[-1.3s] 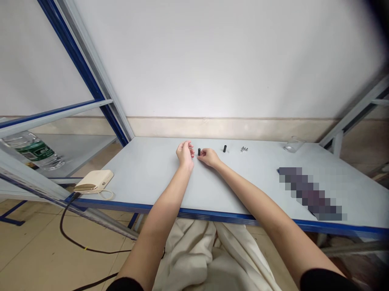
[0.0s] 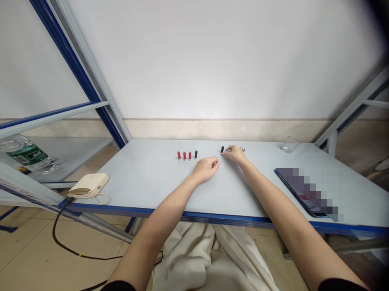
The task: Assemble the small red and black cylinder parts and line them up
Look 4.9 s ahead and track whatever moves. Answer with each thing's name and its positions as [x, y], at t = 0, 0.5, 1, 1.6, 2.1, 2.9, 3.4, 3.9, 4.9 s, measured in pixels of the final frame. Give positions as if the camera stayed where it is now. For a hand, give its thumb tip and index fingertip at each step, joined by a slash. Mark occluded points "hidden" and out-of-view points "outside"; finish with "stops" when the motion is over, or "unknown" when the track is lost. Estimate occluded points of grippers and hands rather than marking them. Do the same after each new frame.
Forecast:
small black cylinder: [222, 150] [218, 154] [215, 159] [216, 153] [217, 156] [207, 153] [202, 154] stops
left hand: [218, 164]/[218, 167] [214, 160]/[217, 152] [212, 159]/[215, 157] [213, 153]/[214, 150] [214, 156]/[216, 153] [192, 143]/[193, 145] [194, 144]/[195, 146] [217, 165]/[217, 169] [217, 165]/[217, 168]
right hand: [222, 154]/[226, 151] [218, 158]/[221, 159] [217, 163]/[218, 165] [219, 161]/[217, 161] [217, 160]/[215, 155] [207, 160]/[209, 160] [202, 161]/[204, 159] [225, 157]/[224, 159] [223, 158]/[222, 161]

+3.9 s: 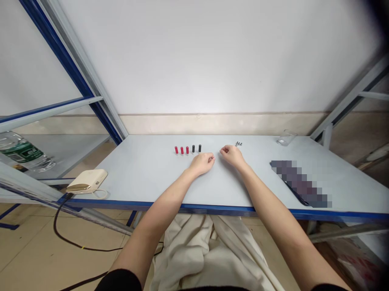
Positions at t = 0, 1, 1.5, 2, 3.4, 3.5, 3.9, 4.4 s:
small black cylinder: [200, 149] [200, 149] [200, 149] [200, 149] [211, 148] [211, 149] [209, 147] [203, 144]
left hand: [214, 160]/[214, 163] [214, 159]/[214, 162] [214, 159]/[214, 163] [214, 160]/[215, 163] [207, 148]/[209, 146] [207, 148]/[209, 146] [204, 147]/[207, 145] [200, 140]/[200, 146]
right hand: [222, 151]/[221, 153] [220, 153]/[219, 155] [220, 153]/[219, 155] [219, 153]/[219, 156] [216, 146]/[213, 155] [215, 146]/[214, 155] [214, 147]/[215, 152] [215, 149]/[215, 149]

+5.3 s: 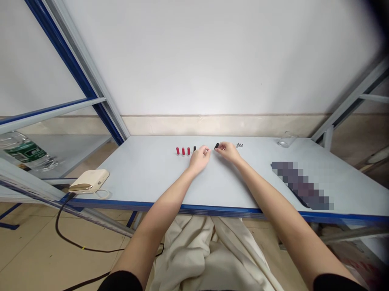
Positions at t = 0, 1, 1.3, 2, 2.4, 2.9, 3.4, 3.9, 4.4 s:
small black cylinder: [194, 149] [194, 149] [194, 149] [206, 149] [212, 149] [211, 148] [209, 149] [205, 148] [208, 146]
left hand: [210, 152]/[210, 153] [217, 164]/[218, 167] [216, 163]/[217, 164] [198, 154]/[198, 148] [207, 148]/[211, 147] [206, 149]/[210, 146] [206, 146]/[207, 149] [201, 142]/[202, 150] [206, 143]/[205, 150]
right hand: [216, 149]/[218, 151] [221, 149]/[221, 149] [222, 149]/[221, 149] [219, 153]/[218, 155] [216, 145]/[216, 155] [214, 148]/[217, 153] [216, 149]/[219, 149] [215, 151]/[216, 153] [220, 143]/[220, 147]

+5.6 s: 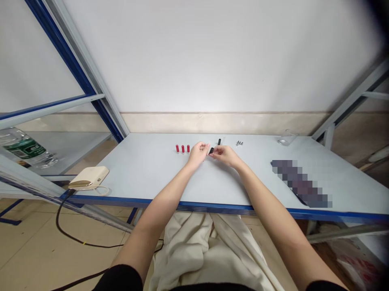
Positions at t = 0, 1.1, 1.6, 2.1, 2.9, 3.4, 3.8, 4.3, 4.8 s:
small black cylinder: [211, 150] [219, 143] stops
small red cylinder: [188, 148] [188, 148] [188, 148] [196, 148] [210, 148] [209, 145] [209, 147] [206, 145] [206, 145]
left hand: [210, 145]/[209, 150] [218, 161]/[217, 164] [212, 156]/[211, 156] [192, 149]/[187, 139] [207, 147]/[209, 147] [206, 144]/[208, 145] [208, 144]/[208, 146] [211, 147]/[208, 148] [211, 147]/[208, 148]
right hand: [211, 155]/[214, 157] [220, 149]/[221, 150] [223, 149]/[223, 149] [223, 149]/[226, 151] [215, 146]/[214, 155] [214, 146]/[214, 149] [214, 149]/[215, 150] [215, 153]/[216, 152] [221, 156]/[220, 154]

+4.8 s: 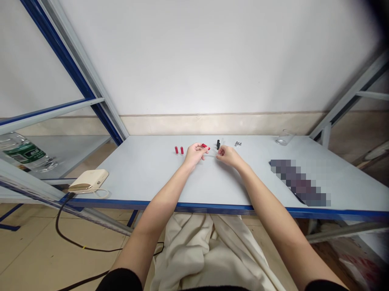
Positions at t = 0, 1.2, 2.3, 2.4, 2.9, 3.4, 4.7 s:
small red cylinder: [204, 146] [216, 148] stops
small red cylinder: [182, 150] [182, 150] [182, 150] [182, 150] hidden hidden [207, 146]
left hand: [209, 148]/[206, 149] [215, 150]/[216, 151] [219, 151]/[217, 152] [220, 152]/[217, 152] [189, 148]/[186, 142] [183, 150]/[185, 150] [205, 144]/[206, 147]
right hand: [219, 157]/[219, 155] [223, 153]/[224, 153] [223, 152]/[225, 153] [223, 152]/[224, 153] [223, 155]/[226, 156] [213, 157]/[216, 160] [212, 148]/[211, 151]

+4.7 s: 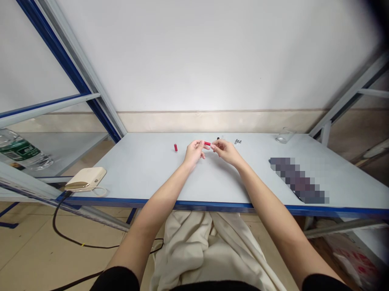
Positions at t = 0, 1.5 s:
small red cylinder: [207, 144] [218, 149]
left hand: [205, 142]/[206, 145] [219, 153]/[217, 153]
right hand: [212, 146]/[211, 148] [225, 154]/[225, 155]

